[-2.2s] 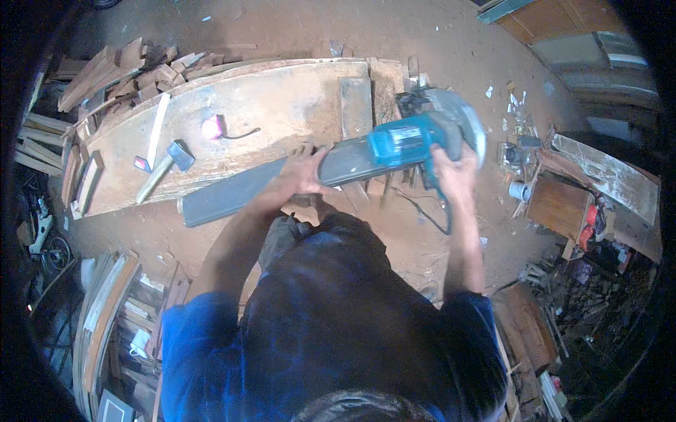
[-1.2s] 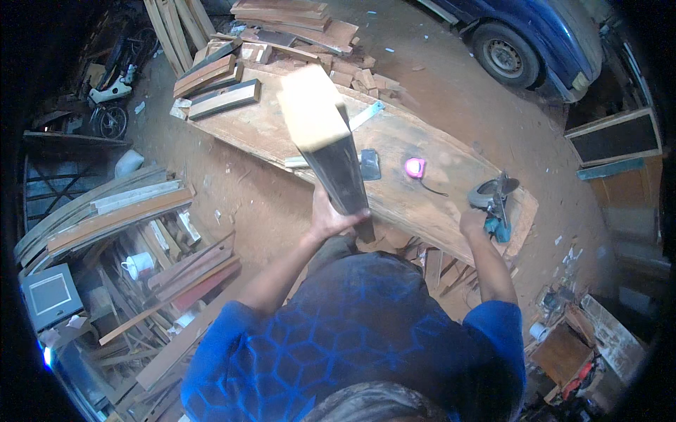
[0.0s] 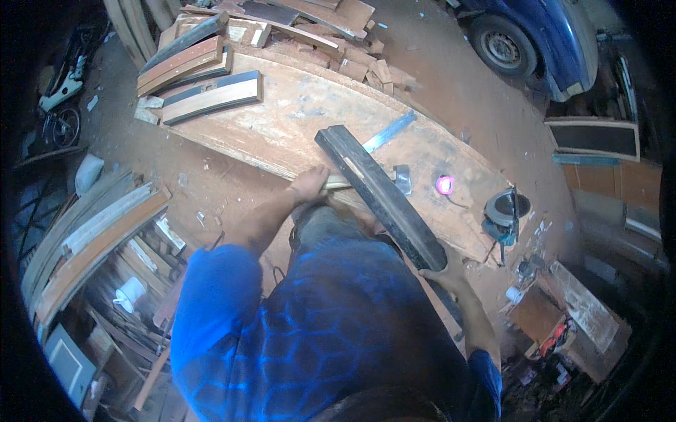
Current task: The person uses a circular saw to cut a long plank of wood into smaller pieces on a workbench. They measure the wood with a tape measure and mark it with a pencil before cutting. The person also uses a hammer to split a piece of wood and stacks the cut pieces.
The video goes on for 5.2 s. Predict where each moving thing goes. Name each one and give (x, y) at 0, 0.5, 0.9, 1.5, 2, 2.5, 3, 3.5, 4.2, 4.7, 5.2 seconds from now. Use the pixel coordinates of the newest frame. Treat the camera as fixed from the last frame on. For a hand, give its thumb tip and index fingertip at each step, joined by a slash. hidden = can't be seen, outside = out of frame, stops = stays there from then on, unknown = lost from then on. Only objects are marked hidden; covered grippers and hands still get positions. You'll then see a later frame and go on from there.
dark grey plank: (393, 209) (364, 194) (343, 173) stops
wooden-handled hammer: (354, 181) (212, 150) (218, 119) (432, 224) (428, 255) (422, 245) (427, 242) (407, 216) (371, 176) (367, 186) (359, 187)
metal try square: (384, 135) (384, 135) (384, 135) (373, 137) (332, 108) (303, 82) stops
short two-tone wood block: (212, 99) (212, 99) (212, 99) (212, 99) (212, 99) (210, 99) (272, 118) (308, 158) (280, 145) (290, 148) (295, 153)
left hand: (323, 192)/(324, 173) (178, 190)/(172, 177) (188, 175)/(176, 164) (361, 149)/(358, 140) (327, 105)/(330, 100) (212, 115)/(221, 78) (262, 139)/(298, 99) (306, 152)/(296, 126) (256, 130)/(245, 127) (255, 131)/(243, 126) (249, 128)/(244, 125)
right hand: (423, 276)/(442, 240) (392, 237)/(403, 205) (339, 194)/(360, 167) (427, 206)/(426, 207) (416, 260)/(419, 255) (405, 256)/(412, 249) (410, 253)/(416, 246) (393, 224)/(396, 217) (356, 189)/(361, 187) (353, 189)/(361, 186) (346, 189)/(360, 180)

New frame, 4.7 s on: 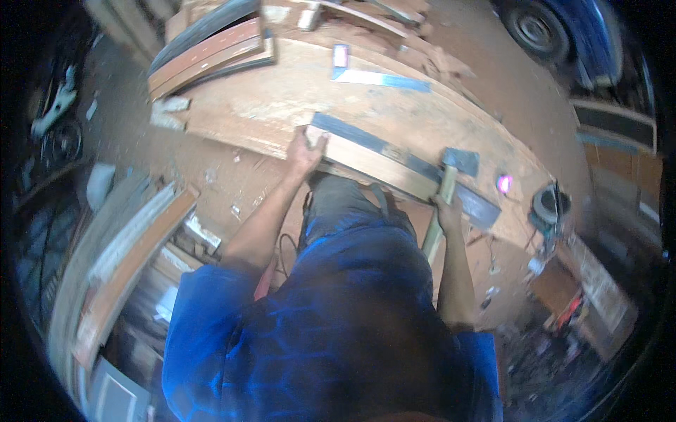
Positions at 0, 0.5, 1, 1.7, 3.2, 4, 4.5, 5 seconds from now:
teal circular saw: (548, 213) (548, 213) (548, 213) (548, 213) (548, 213) (548, 213) (548, 213) (569, 219)
dark grey plank: (456, 195) (456, 195) (456, 195) (456, 195) (456, 195) (447, 199) (481, 218) (545, 270)
wooden-handled hammer: (447, 192) (433, 191) (439, 218) (433, 230) (420, 234) (447, 141) stops
short two-tone wood block: (375, 157) (380, 162) (394, 168) (398, 169) (387, 151) (320, 90) stops
left hand: (327, 135)/(307, 126) (319, 132)/(307, 125) (317, 127)/(303, 108) (408, 198)/(440, 170) (406, 181)/(437, 153) (389, 184)/(410, 154) (400, 197)/(425, 165) (507, 250)/(528, 226)
right hand: (436, 197)/(439, 191) (427, 195)/(437, 184) (435, 226)/(442, 213) (437, 233)/(436, 228) (421, 239)/(420, 239) (463, 176)/(465, 167) (516, 219)/(517, 216) (550, 230)/(551, 226)

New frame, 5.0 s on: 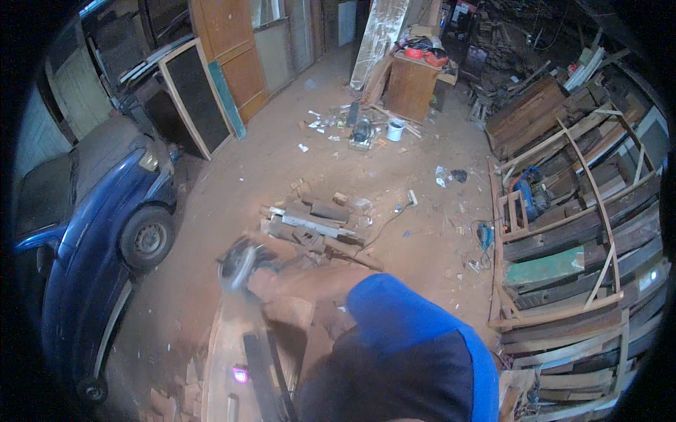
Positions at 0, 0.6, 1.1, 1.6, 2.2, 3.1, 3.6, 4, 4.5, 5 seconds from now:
teal circular saw: (243, 266) (392, 274) (365, 272) (317, 280) (304, 280) (280, 270) (266, 259) (273, 252) (285, 258) (279, 258)
dark grey plank: (268, 380) (259, 285) (275, 265) (274, 267) (267, 274) (258, 278) (256, 309) (261, 311) (272, 313) (271, 318)
left hand: (282, 398)/(247, 388) (295, 312)/(260, 299) (308, 294)/(276, 277) (283, 306)/(267, 310) (282, 306)/(268, 308) (286, 309)/(270, 309) (289, 319)/(270, 315) (284, 318)/(264, 315) (283, 319)/(261, 313) (297, 351)/(258, 344)
right hand: (266, 295)/(263, 288) (401, 272)/(401, 270) (388, 282)/(386, 277) (344, 300)/(342, 290) (335, 301)/(334, 292) (317, 294)/(316, 286) (296, 288)/(294, 276) (286, 289)/(283, 273) (278, 286)/(277, 273) (287, 280)/(283, 265)

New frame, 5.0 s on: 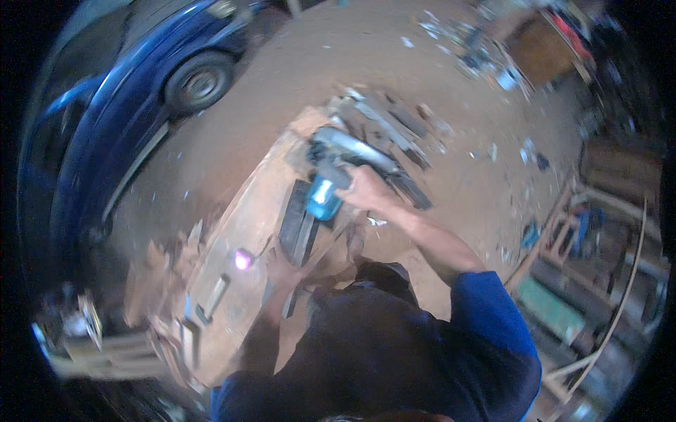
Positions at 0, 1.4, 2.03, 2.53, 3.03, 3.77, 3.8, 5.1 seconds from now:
teal circular saw: (338, 172) (274, 229) stops
dark grey plank: (297, 232) (187, 358) (190, 349) (189, 344) (192, 366) stops
left hand: (309, 265)/(272, 242) (178, 349)/(198, 367) (188, 336)/(203, 336) (188, 332)/(202, 317) (192, 356)/(198, 342) (281, 375)/(284, 372) (282, 377)/(284, 373) (333, 409)/(335, 404)
right hand: (334, 193)/(338, 171) (290, 281)/(289, 269) (264, 304)/(267, 294) (242, 297)/(246, 286) (278, 305)/(280, 301) (240, 302)/(243, 303) (244, 303)/(246, 303) (242, 364)/(244, 361)

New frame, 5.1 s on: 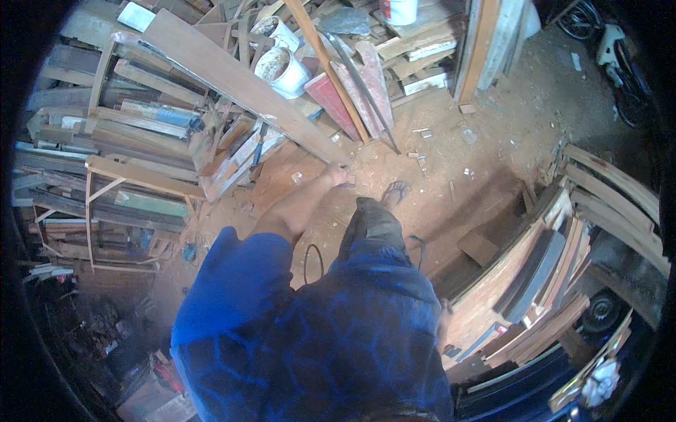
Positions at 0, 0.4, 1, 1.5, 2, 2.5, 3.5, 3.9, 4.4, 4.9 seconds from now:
long brown plank: (245, 89) (245, 89) (230, 96) (227, 145) (234, 159) (387, 82) (478, 317) (398, 336) (375, 330) (371, 328)
left hand: (351, 169)/(349, 173) (344, 156)/(343, 159) (183, 82)/(195, 79) (213, 119)/(233, 112) (235, 123)/(252, 128) (366, 114)/(355, 86) (486, 290)/(481, 258) (388, 318)/(394, 334) (347, 341)/(353, 342) (347, 330)/(352, 335)
right hand: (443, 301)/(438, 302) (468, 267)/(468, 266) (468, 274)/(468, 274) (463, 226)/(462, 226) (463, 235)/(463, 236) (415, 95)/(435, 55) (445, 390)/(455, 387) (360, 370)/(388, 368) (335, 360)/(337, 351) (341, 369)/(346, 360)

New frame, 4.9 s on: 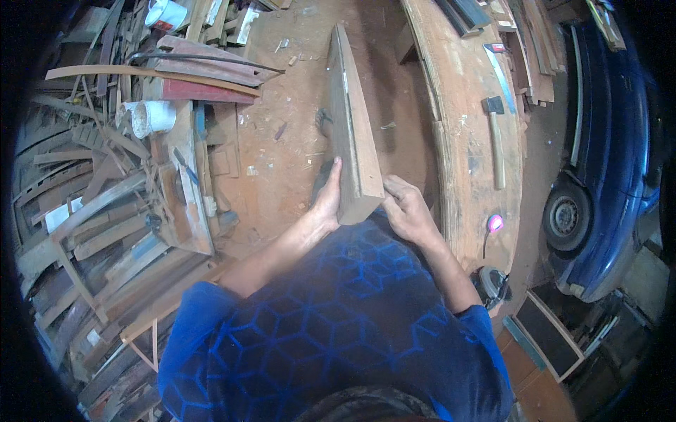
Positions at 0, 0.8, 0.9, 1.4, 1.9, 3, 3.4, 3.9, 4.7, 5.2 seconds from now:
pink tape measure: (494, 223) (494, 223) (494, 223) (494, 223) (497, 217) (393, 176) (401, 178) (400, 180) (435, 175) (423, 191)
long brown plank: (354, 127) (317, 97) (317, 96) (324, 136) (341, 139) (340, 136) (340, 136) (340, 136) (344, 128) (324, 120)
left hand: (344, 161)/(367, 168) (318, 118)/(342, 119) (318, 115)/(341, 118) (292, 163)/(326, 162) (330, 179)/(329, 179) (322, 187)/(324, 189) (320, 188)/(320, 189) (319, 187)/(320, 190) (326, 162)/(340, 167) (301, 157)/(326, 159)
right hand: (381, 194)/(373, 179) (332, 173)/(349, 134) (332, 168)/(349, 130) (448, 176)/(455, 174) (489, 211)/(499, 217) (388, 185)/(381, 176) (392, 189)/(386, 177) (392, 190)/(387, 177) (427, 165)/(422, 158) (408, 181)/(400, 173)

